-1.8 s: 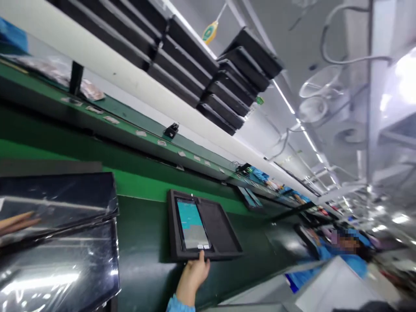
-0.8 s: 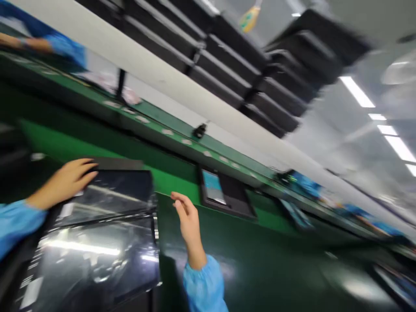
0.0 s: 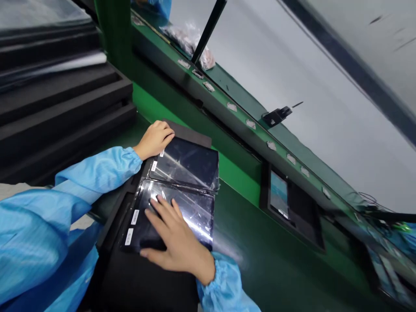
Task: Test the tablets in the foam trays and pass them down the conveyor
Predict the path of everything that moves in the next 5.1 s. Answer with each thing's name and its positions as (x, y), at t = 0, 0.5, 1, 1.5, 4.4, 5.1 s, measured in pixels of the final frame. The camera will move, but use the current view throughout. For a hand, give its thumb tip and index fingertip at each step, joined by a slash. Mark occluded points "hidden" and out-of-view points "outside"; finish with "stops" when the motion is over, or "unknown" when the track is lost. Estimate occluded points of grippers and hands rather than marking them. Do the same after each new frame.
flat black foam tray with two tablets: (172, 199) (168, 200) (169, 200) (169, 202) (187, 231) (195, 227)
left hand: (176, 137)/(174, 135) (194, 162)/(191, 148) (208, 195)/(209, 184) (213, 188)/(212, 177) (132, 207)/(147, 201) (128, 217)/(147, 215)
right hand: (142, 248)/(145, 208) (204, 269)/(211, 248) (205, 267)/(209, 247) (199, 285)/(220, 266) (257, 239)/(252, 226) (255, 230)/(261, 221)

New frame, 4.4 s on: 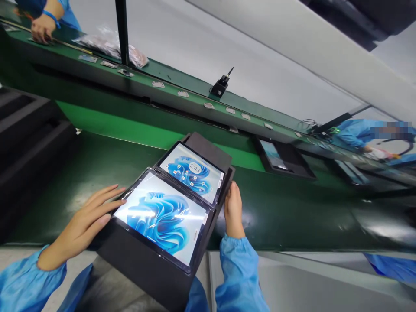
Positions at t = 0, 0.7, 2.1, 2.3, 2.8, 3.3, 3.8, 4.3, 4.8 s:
flat black foam tray with two tablets: (176, 208) (176, 199) (173, 195) (173, 195) (173, 195) (176, 194) (174, 196) (175, 197) (174, 200)
left hand: (109, 212)/(124, 201) (109, 223)/(126, 210) (137, 182)/(135, 172) (142, 174)/(139, 165) (150, 173)/(145, 161) (155, 185)/(151, 163) (141, 169)/(138, 158) (129, 231)/(145, 207) (140, 256)/(165, 234)
right hand: (234, 184)/(230, 178) (225, 176)/(230, 169) (197, 238)/(214, 218) (197, 237)/(214, 218) (191, 240)/(215, 218) (192, 239)/(217, 217) (193, 237)/(215, 216) (197, 234)/(216, 216) (199, 236)/(215, 217)

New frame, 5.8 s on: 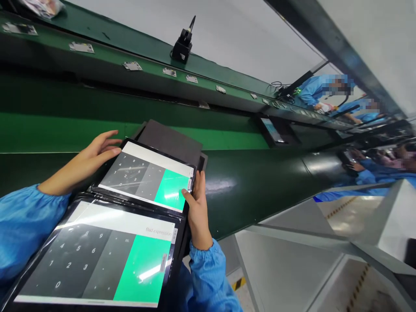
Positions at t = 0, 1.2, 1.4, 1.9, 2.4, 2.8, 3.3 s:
flat black foam tray with two tablets: (130, 212) (132, 214) (128, 216) (132, 220) (125, 224) (130, 220) (127, 220)
left hand: (122, 146)/(118, 131) (101, 146)/(105, 135) (88, 175)/(92, 153) (84, 209)/(85, 168) (78, 203)/(83, 169) (72, 210)/(79, 176) (60, 223)/(68, 190)
right hand: (183, 190)/(201, 170) (182, 190)/(200, 169) (181, 190)/(199, 168) (189, 183)/(202, 169) (201, 169)/(204, 153) (156, 200)/(140, 199) (156, 171)/(145, 158)

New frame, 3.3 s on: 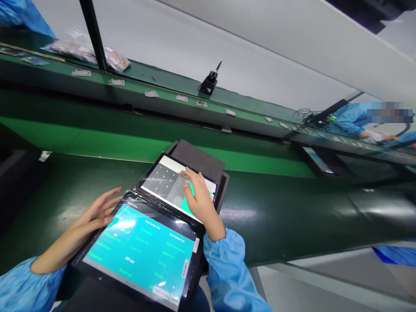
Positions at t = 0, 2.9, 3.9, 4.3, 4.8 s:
flat black foam tray with two tablets: (159, 221) (149, 116) (145, 152) stops
recessed black foam tray with two tablets: hidden (172, 192) (164, 234) (158, 234) (158, 235)
left hand: (113, 213)/(118, 189) (111, 106)/(111, 108) (128, 206)/(141, 191) (142, 188)/(155, 187) (146, 189)/(152, 191)
right hand: (186, 183)/(178, 171) (206, 135)/(207, 135) (201, 180)/(203, 177) (205, 189)/(204, 182) (197, 194)/(197, 186)

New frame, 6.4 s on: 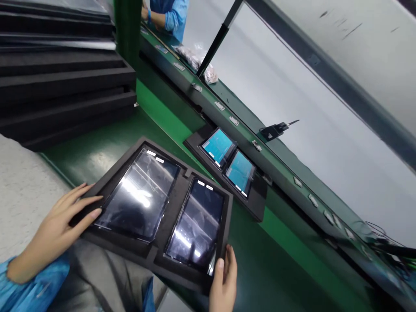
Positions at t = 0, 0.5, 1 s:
recessed black foam tray with two tablets: (168, 212) (150, 202) (149, 194)
left hand: (95, 210)/(102, 201) (103, 150)/(114, 144) (126, 182)/(138, 176)

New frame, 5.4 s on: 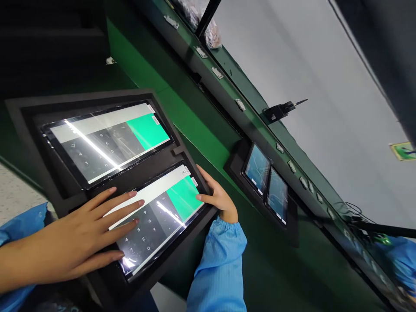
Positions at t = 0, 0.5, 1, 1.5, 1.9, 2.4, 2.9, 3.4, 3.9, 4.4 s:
recessed black foam tray with two tablets: (127, 178) (126, 183) (124, 179) (128, 181) (133, 183) (130, 184) (133, 180) (139, 179) (139, 183) (136, 182)
right hand: (195, 196)/(197, 165) (194, 198)/(195, 165) (193, 195)/(194, 164) (199, 189)/(196, 166) (200, 187)/(198, 166) (161, 123)/(166, 111) (159, 125)/(165, 109) (160, 124)/(165, 107) (159, 127)/(165, 108) (158, 122)/(164, 108)

